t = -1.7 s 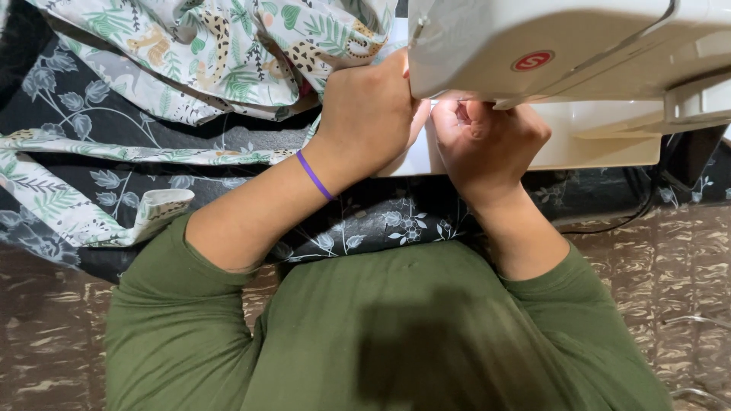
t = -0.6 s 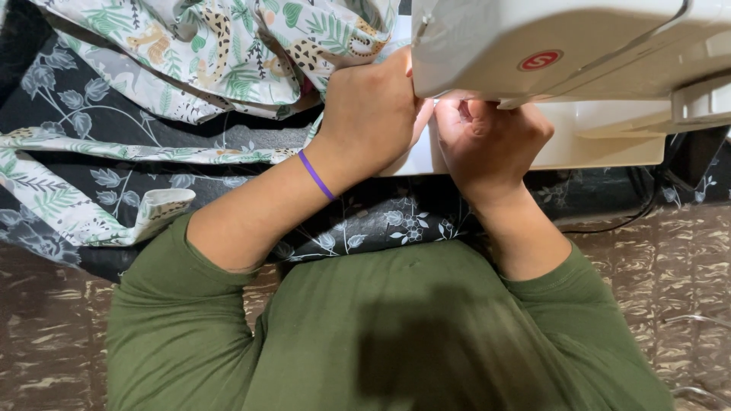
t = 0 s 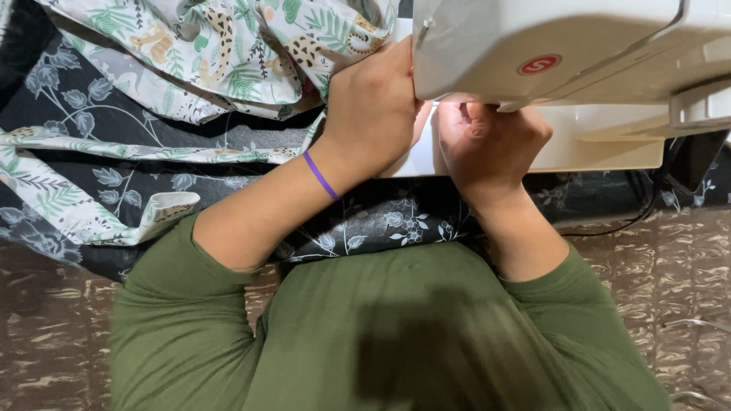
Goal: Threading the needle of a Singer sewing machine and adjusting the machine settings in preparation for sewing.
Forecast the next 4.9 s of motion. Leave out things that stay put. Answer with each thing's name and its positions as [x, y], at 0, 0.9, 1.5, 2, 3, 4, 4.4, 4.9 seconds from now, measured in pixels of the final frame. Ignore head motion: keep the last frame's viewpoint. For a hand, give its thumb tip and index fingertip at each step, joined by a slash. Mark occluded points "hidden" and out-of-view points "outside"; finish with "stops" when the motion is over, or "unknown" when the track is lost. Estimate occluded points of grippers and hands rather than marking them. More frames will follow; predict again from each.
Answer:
thin sewing thread: hidden hidden [434, 96] [437, 101] [406, 109] [428, 121] stops
left hand: [426, 90]/[419, 85] [424, 76]/[415, 70] [428, 84]/[414, 54] [438, 81]/[417, 63] [366, 107]/[373, 105] [378, 115]/[382, 115] [380, 123]/[381, 120] [392, 126]/[395, 126]
right hand: [476, 105]/[479, 134] [477, 101]/[474, 131] [476, 96]/[476, 134] [471, 96]/[469, 126] [492, 104]/[499, 103] [455, 78]/[460, 66] [451, 75]/[481, 91] [470, 87]/[499, 103]

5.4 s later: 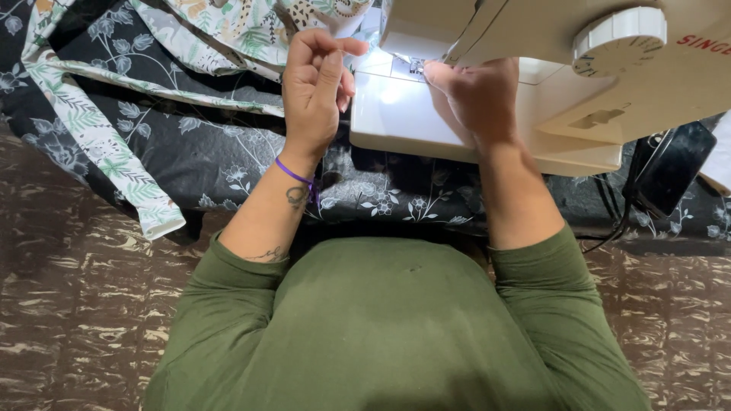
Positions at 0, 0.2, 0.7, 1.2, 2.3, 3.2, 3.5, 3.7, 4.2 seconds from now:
leaf-print fabric garment with straps: [225, 32] [225, 32] [225, 32] [225, 32] [225, 32] [240, 6] stops
thin sewing thread: [382, 55] [375, 55] [385, 80] [394, 62] hidden hidden hidden hidden hidden
left hand: [336, 52]/[335, 52] [330, 50]/[328, 49] [369, 94]/[374, 93] [370, 41]/[348, 65] outside/[350, 2] [393, 67]/[403, 56] [392, 82]/[398, 78] stops
right hand: [433, 70]/[468, 85] [428, 72]/[473, 91] [406, 94]/[397, 73] [410, 88]/[418, 89] [441, 72]/[453, 104] [491, 76]/[484, 89] [500, 83]/[493, 97] stops

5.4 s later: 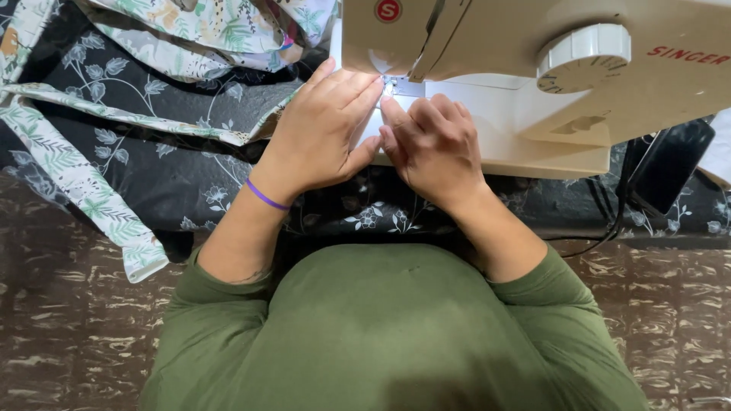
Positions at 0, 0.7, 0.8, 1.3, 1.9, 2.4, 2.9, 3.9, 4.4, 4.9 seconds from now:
left hand: [385, 136]/[382, 83] [390, 138]/[381, 77] [390, 138]/[380, 77] [393, 125]/[376, 79] [374, 90]/[381, 82] [370, 79]/[357, 86] [367, 76]/[362, 68] [371, 75]/[336, 106] [358, 73]/[344, 77] [346, 72]/[344, 71]
right hand: [384, 125]/[386, 102] [388, 122]/[388, 97] [388, 121]/[387, 96] [387, 120]/[387, 92] [385, 120]/[383, 92] [386, 122]/[385, 98] [387, 122]/[388, 99] [532, 142]/[550, 124] [533, 138]/[575, 124] [532, 137]/[569, 121]

